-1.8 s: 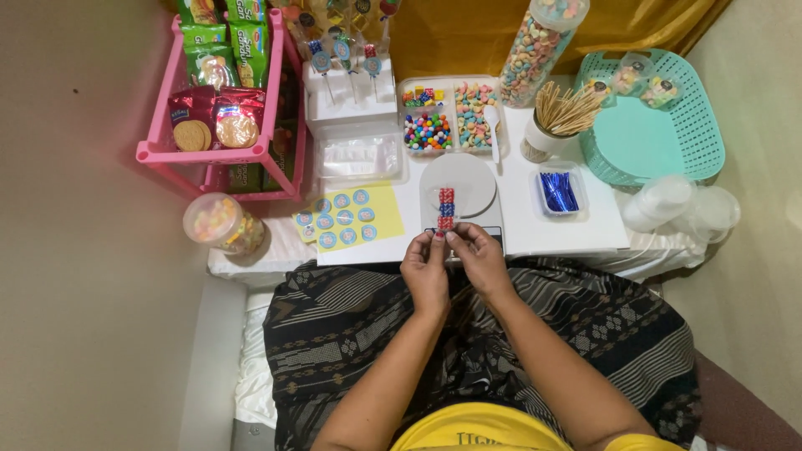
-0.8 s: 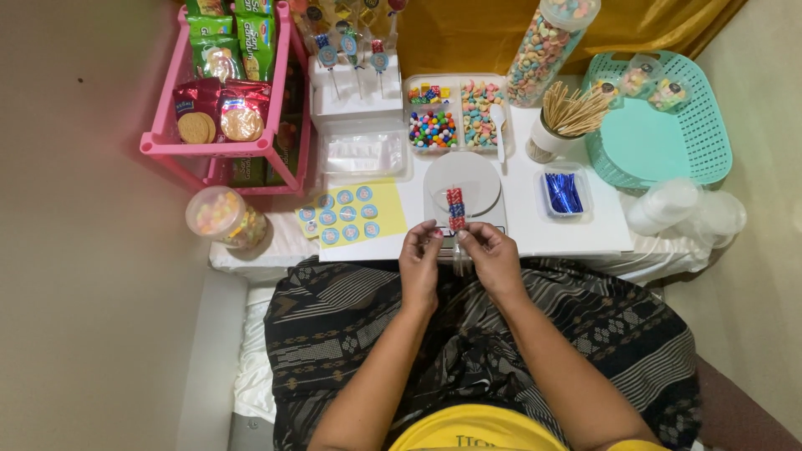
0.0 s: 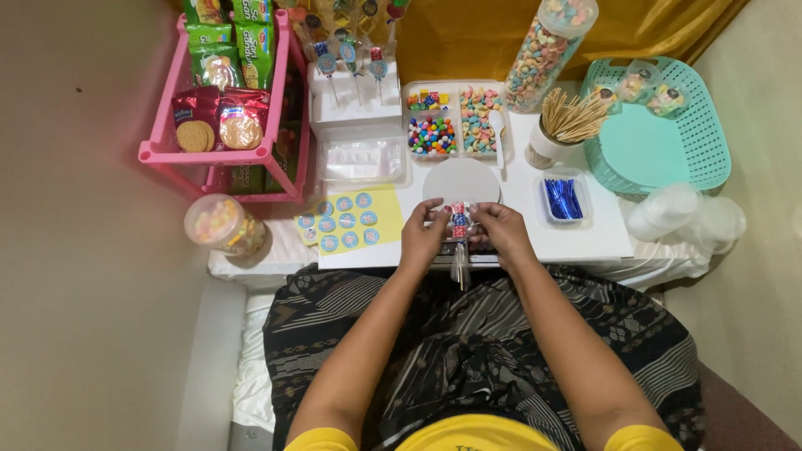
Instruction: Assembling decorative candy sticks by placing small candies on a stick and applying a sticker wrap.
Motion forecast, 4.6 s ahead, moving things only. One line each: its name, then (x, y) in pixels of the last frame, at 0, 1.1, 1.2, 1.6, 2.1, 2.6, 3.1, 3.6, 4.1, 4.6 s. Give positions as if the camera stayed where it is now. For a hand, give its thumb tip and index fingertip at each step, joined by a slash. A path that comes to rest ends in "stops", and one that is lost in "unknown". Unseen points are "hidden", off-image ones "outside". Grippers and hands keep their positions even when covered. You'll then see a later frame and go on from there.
wrapped red and blue candy stick: (459, 231) (459, 211) (460, 210) stops
left hand: (446, 211)/(440, 204) (446, 204)/(451, 191) (445, 203)/(450, 189) (462, 252)/(455, 227) (413, 226)/(409, 209) (370, 231)/(364, 220) (372, 241)/(360, 237) (374, 240)/(362, 231) (370, 236)/(362, 225) (372, 244)/(365, 237)
right hand: (472, 212)/(472, 211) (470, 202)/(471, 189) (471, 200)/(472, 185) (473, 250)/(474, 227) (479, 244)/(482, 228) (494, 241)/(496, 232) (493, 242)/(493, 234) (491, 245)/(489, 236) (437, 266)/(431, 254) (403, 248)/(385, 232)

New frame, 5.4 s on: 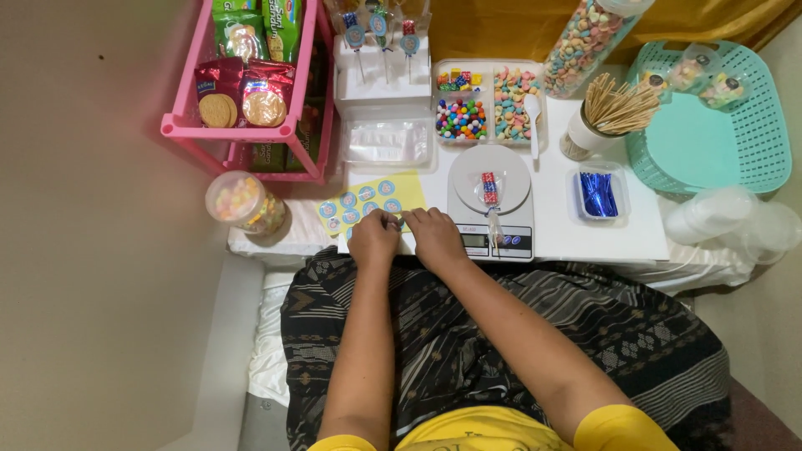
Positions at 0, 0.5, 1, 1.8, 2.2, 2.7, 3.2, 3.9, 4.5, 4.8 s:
round blue sticker: (399, 220) (398, 216) (426, 222) (459, 251) (470, 251) (495, 218) (498, 180) (493, 185) stops
left hand: (391, 226)/(396, 226) (395, 222)/(391, 212) (425, 228)/(420, 221) (450, 249)/(449, 239) (462, 249)/(462, 242) (484, 221)/(483, 214) (483, 186)/(478, 170) (478, 191)/(475, 183) (480, 195)/(478, 189) (478, 189)/(482, 179)
right hand: (422, 231)/(405, 216) (425, 232)/(410, 221) (433, 232)/(435, 223) (461, 243)/(460, 227) (468, 249)/(473, 226) (502, 217)/(510, 198) (506, 182)/(514, 166) (500, 189)/(505, 177) (498, 191)/(495, 185) (499, 188)/(497, 182)

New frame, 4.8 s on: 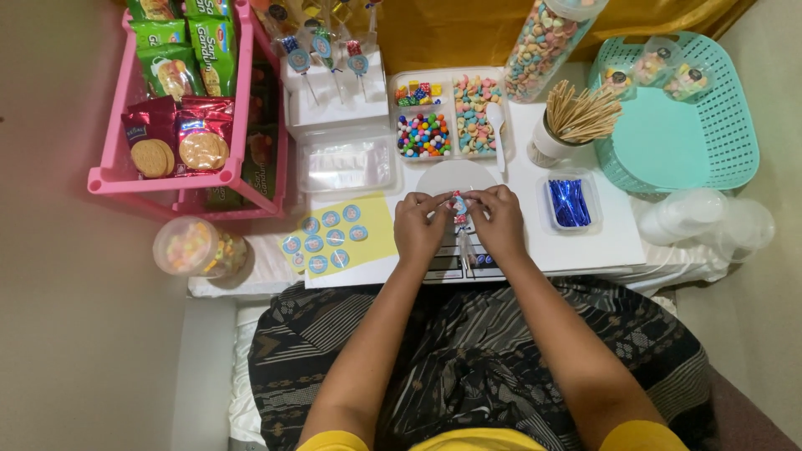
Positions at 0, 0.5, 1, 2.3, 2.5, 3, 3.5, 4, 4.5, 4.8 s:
wrapped red and blue candy stick: (460, 215) (458, 214) (458, 216) (468, 224) (466, 229) (460, 227) (441, 247) (457, 261) stops
round blue sticker: (459, 207) (458, 205) (457, 205) (467, 211) (465, 216) (458, 215) (441, 237) (457, 251) stops
left hand: (446, 209)/(449, 197) (450, 215)/(449, 205) (448, 218)/(451, 208) (470, 264)/(464, 266) (464, 271)/(463, 267) (460, 263)/(445, 241) (442, 242)/(436, 233) (446, 246)/(448, 240) stops
right hand: (468, 205)/(466, 199) (466, 213)/(465, 203) (469, 216)/(462, 206) (481, 251)/(480, 242) (475, 256)/(474, 252) (468, 258)/(464, 249) (468, 249)/(470, 223) (463, 250)/(467, 242) stops

